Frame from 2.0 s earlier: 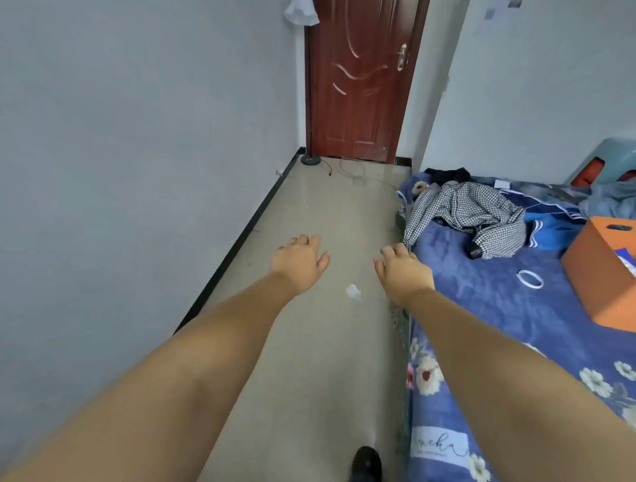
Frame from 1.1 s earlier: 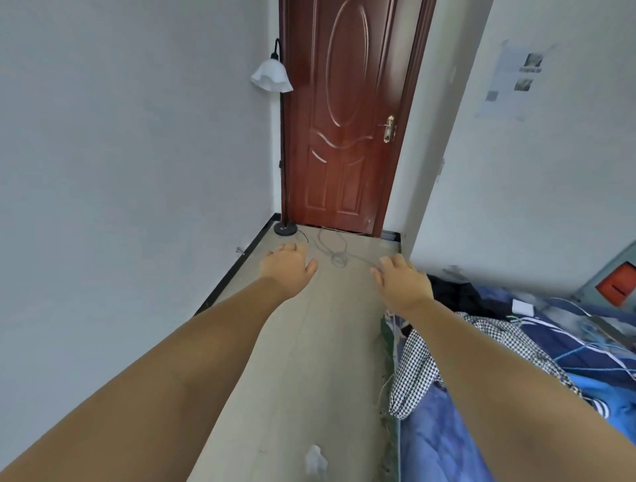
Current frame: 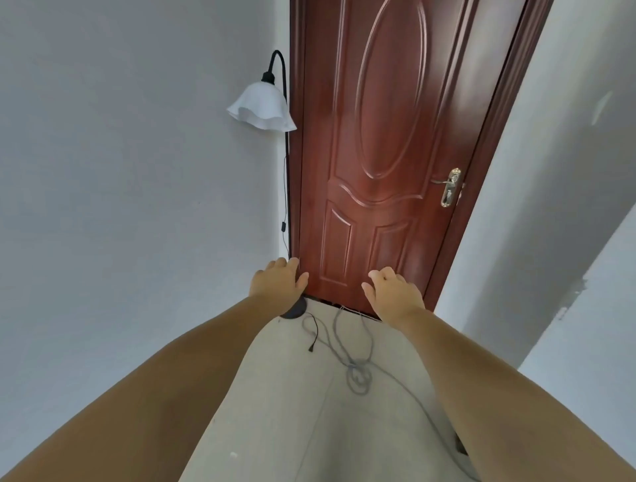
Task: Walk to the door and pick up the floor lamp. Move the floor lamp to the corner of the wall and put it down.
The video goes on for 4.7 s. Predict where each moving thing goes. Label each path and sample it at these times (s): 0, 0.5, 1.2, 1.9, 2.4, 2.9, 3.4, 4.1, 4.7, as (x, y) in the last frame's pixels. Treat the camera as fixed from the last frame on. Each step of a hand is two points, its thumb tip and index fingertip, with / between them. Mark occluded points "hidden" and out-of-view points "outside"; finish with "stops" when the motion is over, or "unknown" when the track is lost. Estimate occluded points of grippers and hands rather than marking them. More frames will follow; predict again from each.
black floor lamp with white shade: (288, 194) (288, 194) (288, 194) (288, 214) (287, 216) (284, 222) (272, 191) (184, 243) outside
black lamp power cord with switch and plug: (284, 238) (284, 238) (284, 238) (291, 244) (306, 264) (297, 248) (288, 223) (210, 277) outside
left hand: (303, 273)/(293, 264) (316, 220)/(309, 219) (302, 215)/(294, 218) (291, 229)/(291, 229) (290, 229)/(290, 229) (291, 231)/(289, 232) (281, 204)/(281, 202) (202, 253)/(205, 252) outside
right hand: (366, 283)/(372, 279) (359, 226)/(363, 227) (321, 220)/(323, 224) (295, 261)/(297, 262) (309, 273)/(308, 280) (285, 257)/(287, 259) (281, 239)/(288, 235) (228, 303)/(236, 304) outside

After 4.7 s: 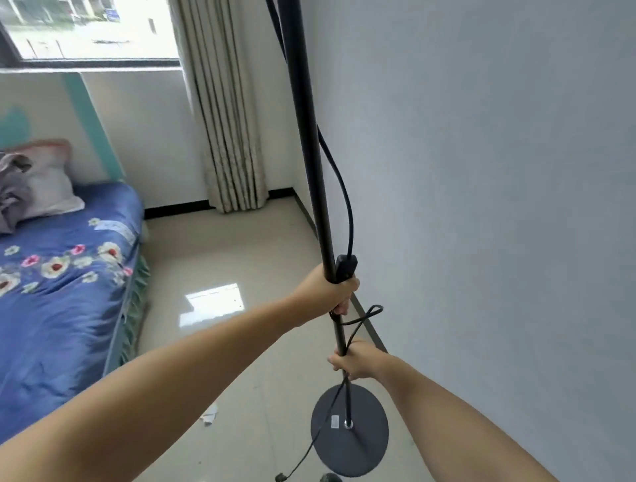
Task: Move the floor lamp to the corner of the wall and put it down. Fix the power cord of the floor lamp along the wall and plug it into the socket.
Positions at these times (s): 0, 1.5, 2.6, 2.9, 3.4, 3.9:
black floor lamp with white shade: (326, 248) (224, 79) (275, 125) (279, 127) (282, 134) (282, 134)
black lamp power cord with switch and plug: (366, 317) (241, 109) (280, 145) (285, 148) (284, 154) (298, 155)
left hand: (351, 284)/(347, 289) (234, 94)/(229, 94) (276, 132)/(274, 133) (282, 132)/(279, 132) (277, 143)/(277, 143) (295, 149)/(296, 150)
right hand: (333, 358)/(337, 369) (233, 133)/(237, 131) (271, 159)/(273, 162) (277, 160)/(278, 162) (287, 162)/(285, 162) (300, 158)/(298, 161)

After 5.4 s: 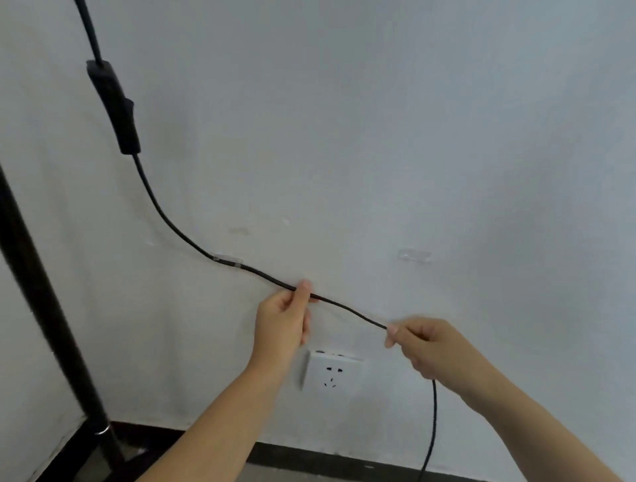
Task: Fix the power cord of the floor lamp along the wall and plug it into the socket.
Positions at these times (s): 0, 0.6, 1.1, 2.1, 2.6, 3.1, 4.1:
black lamp power cord with switch and plug: (343, 306) (358, 264) (378, 256) (375, 248) (373, 243) (380, 235) (386, 221)
left hand: (306, 281)/(315, 308) (315, 259)/(331, 282) (321, 260)/(338, 283) (426, 316)/(430, 341) (367, 358)/(373, 375) (327, 456)/(325, 478) (317, 435)/(313, 440)
right hand: (386, 325)/(387, 351) (414, 235)/(446, 256) (422, 324)/(401, 344) (449, 351)/(445, 378) (404, 377)/(395, 391) (399, 387)/(394, 400) (405, 430)/(399, 444)

